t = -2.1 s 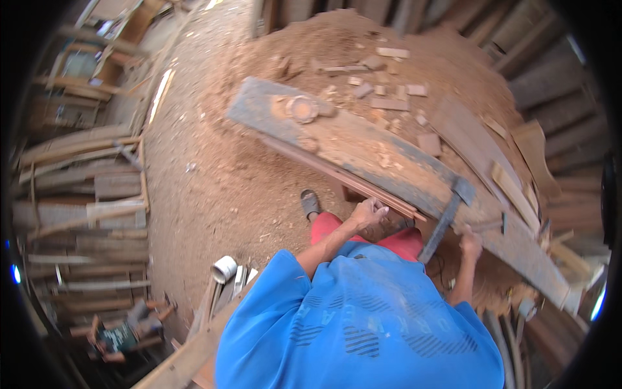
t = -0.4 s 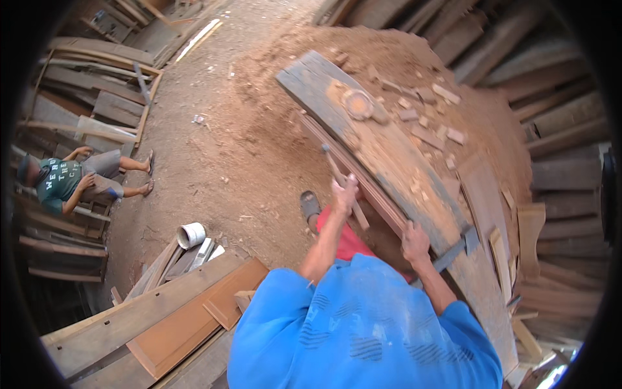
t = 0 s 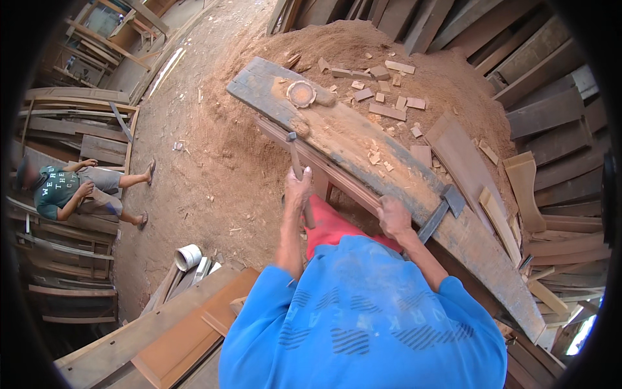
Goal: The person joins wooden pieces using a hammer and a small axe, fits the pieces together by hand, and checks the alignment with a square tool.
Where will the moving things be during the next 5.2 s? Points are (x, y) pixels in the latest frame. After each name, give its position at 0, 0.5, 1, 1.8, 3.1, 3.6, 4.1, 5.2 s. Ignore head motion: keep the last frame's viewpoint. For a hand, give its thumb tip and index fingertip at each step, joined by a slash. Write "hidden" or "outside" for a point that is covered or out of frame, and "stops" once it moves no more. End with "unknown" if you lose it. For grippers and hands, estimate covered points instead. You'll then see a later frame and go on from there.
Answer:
small wooden-handled hammer: (297, 173) (314, 174) (316, 171) (316, 170) (314, 172) (321, 171) (322, 168) (318, 173)
small black-handled axe: (440, 212) (439, 215) (464, 151) (502, 69) (515, 103) (522, 107) (515, 118) (413, 106)
left hand: (309, 169)/(302, 170) (313, 188)/(306, 185) stops
right hand: (385, 210)/(387, 202) (426, 222)/(441, 219) (440, 171)/(453, 155) (485, 56)/(495, 36) (471, 102)/(480, 88) (471, 100)/(483, 83) (484, 101)/(493, 80) (394, 131)/(400, 117)

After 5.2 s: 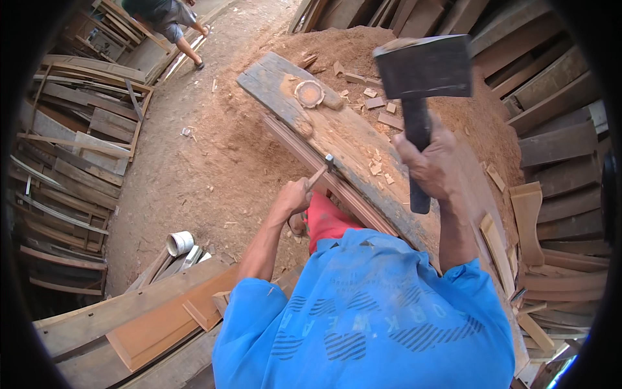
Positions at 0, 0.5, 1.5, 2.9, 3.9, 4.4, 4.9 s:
small wooden-handled hammer: (317, 176) (314, 176) (303, 175) (297, 169) (304, 168) (306, 167) (277, 183)
small black-handled axe: (417, 112) (484, 123) (380, 140) (396, 159) (410, 197) (407, 200) (412, 205)
left hand: (310, 192)/(304, 188) (311, 193)/(303, 189) (306, 193)/(300, 189) (301, 184)/(297, 182) (309, 152)/(304, 163) (313, 155)/(314, 159) (285, 170)/(285, 177)
right hand: (397, 139)/(406, 126) (446, 131)/(456, 116) (371, 165)/(378, 146) (387, 178)/(391, 176) (402, 208)/(411, 201) (399, 201)/(419, 191) (403, 206)/(421, 201)

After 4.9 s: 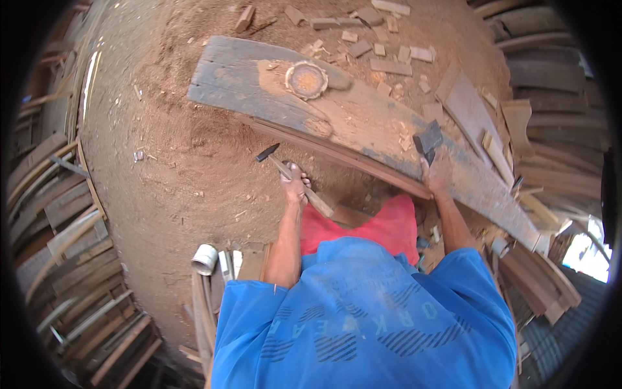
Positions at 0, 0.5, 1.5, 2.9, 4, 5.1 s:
small wooden-handled hammer: (292, 178) (268, 171) (339, 168) (338, 161) stops
small black-handled axe: (431, 156) (427, 157) (421, 155) (584, 231) (548, 211) (436, 165)
left hand: (293, 162)/(295, 168) (263, 155)/(267, 163) (344, 183)/(334, 185) (336, 178)/(328, 176) stops
right hand: (423, 159)/(438, 149) (418, 162)/(433, 154) (417, 156)/(419, 144) (596, 231)/(603, 224) (530, 212)/(535, 201) (429, 191)/(427, 170)

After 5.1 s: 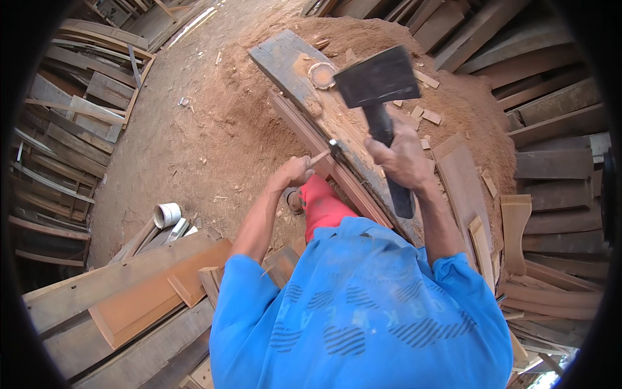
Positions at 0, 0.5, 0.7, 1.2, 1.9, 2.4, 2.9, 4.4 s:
small wooden-handled hammer: (320, 158) (316, 156) (317, 159) (320, 160) (320, 159) (316, 158) (318, 158) (432, 228)
small black-handled axe: (381, 122) (491, 134) (523, 144) (361, 162) (354, 162) (404, 155) (402, 184) (392, 137)
T-shaped grooved wooden frame assembly: (331, 165) (331, 165) (331, 165) (331, 165) (331, 165) (331, 165) (331, 165) (284, 199)
left hand: (311, 172)/(305, 168) (310, 171)/(303, 166) (309, 173)/(303, 168) (310, 170)/(305, 166) (307, 172)/(303, 170) (311, 173)/(305, 170) (313, 170)/(308, 167) (282, 203)/(284, 198)
right hand: (368, 142)/(375, 133) (455, 130)/(461, 122) (491, 130)/(497, 121) (364, 175)/(370, 166) (359, 173)/(365, 169) (395, 157)/(398, 161) (398, 200)/(411, 189) (318, 232)/(324, 205)

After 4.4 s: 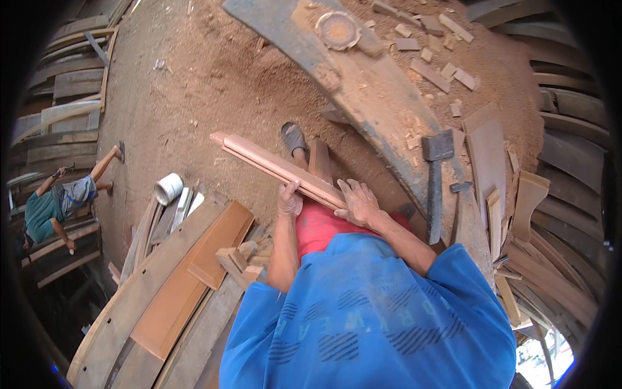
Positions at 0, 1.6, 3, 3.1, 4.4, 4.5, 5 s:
small wooden-handled hammer: (458, 209) (458, 209) (458, 209) (458, 209) (473, 258) (474, 261) (472, 283)
small black-handled axe: (435, 177) (435, 177) (428, 165) (431, 170) (464, 262) (463, 255) (456, 258)
T-shaped grooved wooden frame assembly: (296, 177) (334, 96) (347, 127) (351, 128) (436, 157) (441, 162) (465, 205)
left hand: (295, 181)/(295, 171) (332, 130)/(340, 133) (341, 105)/(334, 130) (351, 106)/(341, 131) (460, 153)/(437, 141) (465, 158)/(444, 147) (479, 207)/(477, 177)
right hand: (338, 213)/(342, 181) (406, 188)/(400, 166) (430, 208)/(440, 199) (433, 211)/(442, 202) (452, 255)/(455, 253) (454, 269)/(453, 272) (458, 278)/(458, 284)

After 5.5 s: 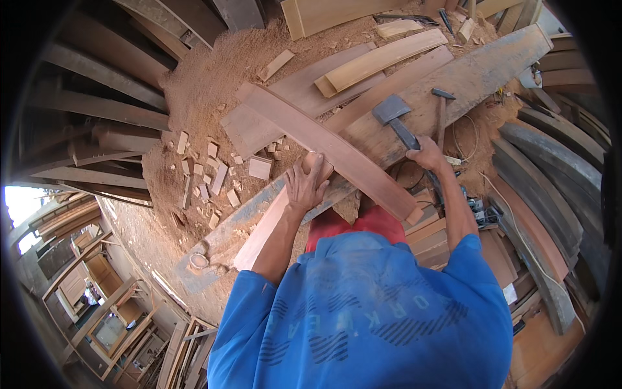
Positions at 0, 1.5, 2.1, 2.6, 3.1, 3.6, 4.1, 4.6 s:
small wooden-handled hammer: (442, 119) (442, 119) (442, 119) (442, 119) (442, 119) (442, 119) (435, 116) (448, 94)
small black-handled axe: (404, 135) (393, 175) (403, 151) stops
T-shaped grooved wooden frame assembly: (328, 152) (325, 155) (320, 149) (323, 147) (322, 149) (346, 153) (389, 200) (378, 185)
left hand: (325, 184)/(319, 156) (322, 186)/(319, 158) (324, 209)/(310, 190) (241, 246)/(253, 240) (205, 250)/(187, 226) (292, 152)/(234, 114) (123, 161)/(228, 20) (182, 50)/(244, 0)
right hand: (408, 154)/(414, 147) (407, 198)/(411, 186) (368, 197)/(384, 168) (361, 201)/(381, 167) (363, 203)/(379, 170) (366, 199)/(374, 182) (422, 134)/(441, 124) (447, 114)/(449, 110)

